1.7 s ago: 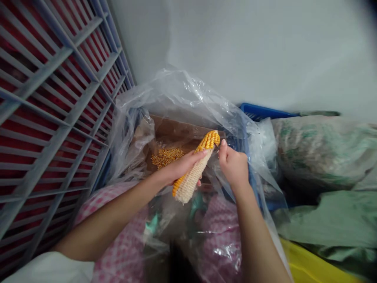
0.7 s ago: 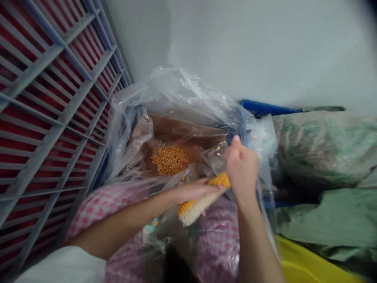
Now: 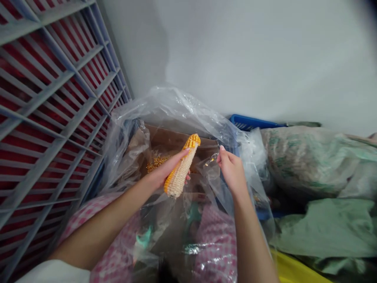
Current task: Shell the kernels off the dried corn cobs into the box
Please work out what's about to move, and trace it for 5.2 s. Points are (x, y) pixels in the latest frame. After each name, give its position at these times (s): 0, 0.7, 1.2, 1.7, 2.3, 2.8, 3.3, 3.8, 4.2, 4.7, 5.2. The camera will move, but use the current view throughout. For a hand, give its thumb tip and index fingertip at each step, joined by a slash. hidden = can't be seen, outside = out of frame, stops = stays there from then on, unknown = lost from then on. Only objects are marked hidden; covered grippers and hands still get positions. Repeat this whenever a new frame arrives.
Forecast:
dried yellow corn cob: (182, 165) (188, 160) (186, 158) (185, 158) (175, 157) (180, 154) (180, 168) (180, 162) (185, 157) (180, 151) (182, 154)
small green-handled screwdriver: (219, 147) (213, 152) (206, 153) (198, 156) (208, 148) (195, 148) (194, 154) (197, 153) (201, 151) (198, 153) (196, 157)
left hand: (189, 150)/(191, 166) (202, 164)/(196, 152) (199, 160)/(192, 149) (190, 162)/(183, 147) (187, 152)/(183, 149) (188, 156)/(181, 144) (191, 164)/(186, 158) (184, 143)/(190, 161) (188, 146)/(189, 147) (185, 143)/(180, 140) (187, 150)/(180, 144)
right hand: (221, 147)/(218, 163) (214, 152)/(210, 164) (207, 154)/(206, 167) (199, 157)/(195, 166) (209, 148)/(207, 161) (197, 148)/(194, 161) (192, 157)/(193, 162) (212, 152)/(207, 156) (203, 152)/(197, 161) (201, 152)/(196, 164) (196, 160)/(195, 168)

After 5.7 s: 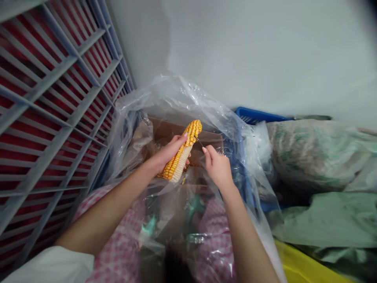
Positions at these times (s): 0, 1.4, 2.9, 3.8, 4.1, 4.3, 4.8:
dried yellow corn cob: (182, 152) (184, 156) (187, 150) (189, 149) (189, 151) (186, 146) (189, 145)
left hand: (188, 134)/(189, 142) (191, 140)/(191, 148) (191, 138)/(187, 139) (196, 142)/(189, 139) (194, 141)/(190, 141) (192, 136)/(189, 136) (192, 136)/(190, 135)
right hand: (205, 151)/(204, 156) (201, 150)/(201, 154) (201, 146)/(198, 154) (204, 145)/(199, 153) (201, 145)/(196, 155) (203, 143)/(198, 157) (205, 142)/(202, 157)

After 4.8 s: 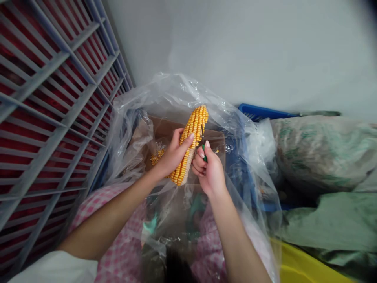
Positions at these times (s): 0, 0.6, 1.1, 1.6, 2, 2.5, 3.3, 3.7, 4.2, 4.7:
dried yellow corn cob: (189, 145) (192, 144) (191, 146) (194, 144) (191, 151) (192, 153) (199, 167) (196, 166) (192, 155) (195, 147)
small green-handled screwdriver: (204, 148) (211, 149) (213, 149) (212, 144) (207, 142) (212, 140) hidden hidden (226, 143) (231, 133)
left hand: (192, 135)/(190, 134) (198, 144)/(191, 135) (198, 148)/(192, 135) (200, 144)/(191, 134) (197, 140)/(192, 141) (196, 136)/(196, 143) (204, 148)/(205, 157) (198, 143)/(209, 163) (190, 134)/(204, 155) (192, 134)/(201, 144)
right hand: (205, 141)/(202, 157) (213, 146)/(216, 159) (213, 149)/(220, 160) (211, 143)/(206, 157) (208, 143)/(203, 157) (216, 139)/(208, 153) (224, 132)/(216, 137) (226, 131)/(214, 141) (229, 131)/(219, 137) (229, 136)/(218, 144)

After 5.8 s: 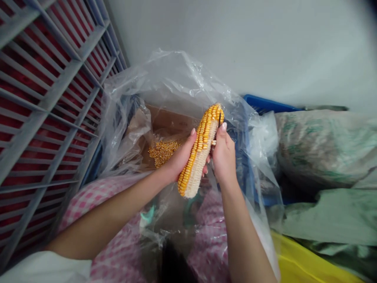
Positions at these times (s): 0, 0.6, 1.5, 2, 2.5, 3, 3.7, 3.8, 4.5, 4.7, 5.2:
dried yellow corn cob: (201, 150) (197, 150) (195, 150) (194, 144) (191, 146) (195, 150) (192, 146) (191, 145) (191, 143) (198, 149) (198, 152)
small green-handled screwdriver: hidden (212, 135) (206, 131) (212, 131) (209, 130) (206, 130) (204, 123) (210, 126) (206, 136) (212, 131) (218, 129)
left hand: (194, 130)/(212, 151) (195, 134)/(203, 135) (191, 133)/(199, 136) (189, 129)/(196, 136) (185, 131)/(191, 137) (188, 132)/(196, 140) (186, 128)/(195, 134) (184, 126)/(195, 133) (185, 126)/(196, 131) (194, 135)/(198, 141) (197, 136)/(202, 141)
right hand: (224, 127)/(208, 139) (202, 129)/(205, 145) (200, 129)/(203, 146) (218, 124)/(201, 140) (194, 131)/(196, 147) (210, 129)/(202, 149) (202, 126)/(196, 129) (214, 124)/(198, 131) (213, 124)/(197, 136) (207, 125)/(201, 138) (210, 128)/(204, 139)

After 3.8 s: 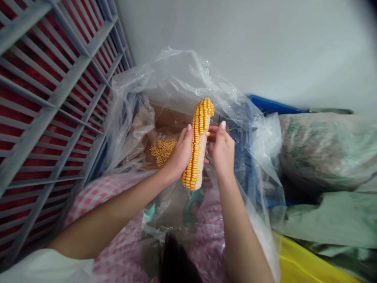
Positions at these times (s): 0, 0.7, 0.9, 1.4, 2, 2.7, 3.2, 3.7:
dried yellow corn cob: (198, 145) (198, 143) (205, 148) (205, 152) (202, 147) (205, 151) (204, 154) (209, 154)
small green-handled screwdriver: (218, 126) (214, 136) (220, 131) (226, 129) (215, 140) (227, 140) (220, 136) (223, 147)
left hand: (192, 125)/(202, 132) (193, 125)/(202, 130) (202, 135)/(205, 141) (205, 135)/(208, 141) (198, 133)/(204, 139) (203, 136)/(206, 143) (202, 138)/(206, 145) (206, 138)/(209, 146)
right hand: (223, 124)/(205, 131) (221, 124)/(204, 135) (216, 125)/(208, 137) (218, 128)/(211, 139) (206, 128)/(207, 139) (235, 127)/(214, 139) (209, 127)/(215, 142) (234, 128)/(214, 140)

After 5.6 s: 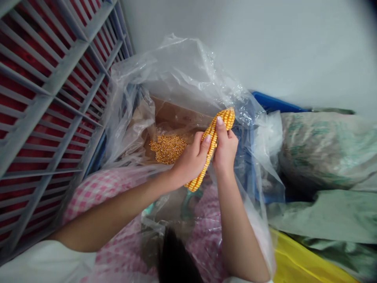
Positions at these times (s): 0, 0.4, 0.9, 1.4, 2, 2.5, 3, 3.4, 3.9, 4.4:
small green-handled screwdriver: hidden hidden hidden hidden (222, 145) (224, 144) (226, 144) (228, 144) (226, 142) (238, 131)
left hand: (209, 138)/(209, 143) (208, 135)/(209, 144) (210, 139)/(210, 145) (210, 139)/(211, 144) (211, 142)/(210, 145) (210, 139)/(210, 148) (212, 141)/(213, 145) (213, 141)/(214, 150) (210, 134)/(213, 144) (212, 139)/(212, 140)
right hand: (220, 121)/(213, 129) (236, 121)/(219, 136) (224, 122)/(214, 133) unknown

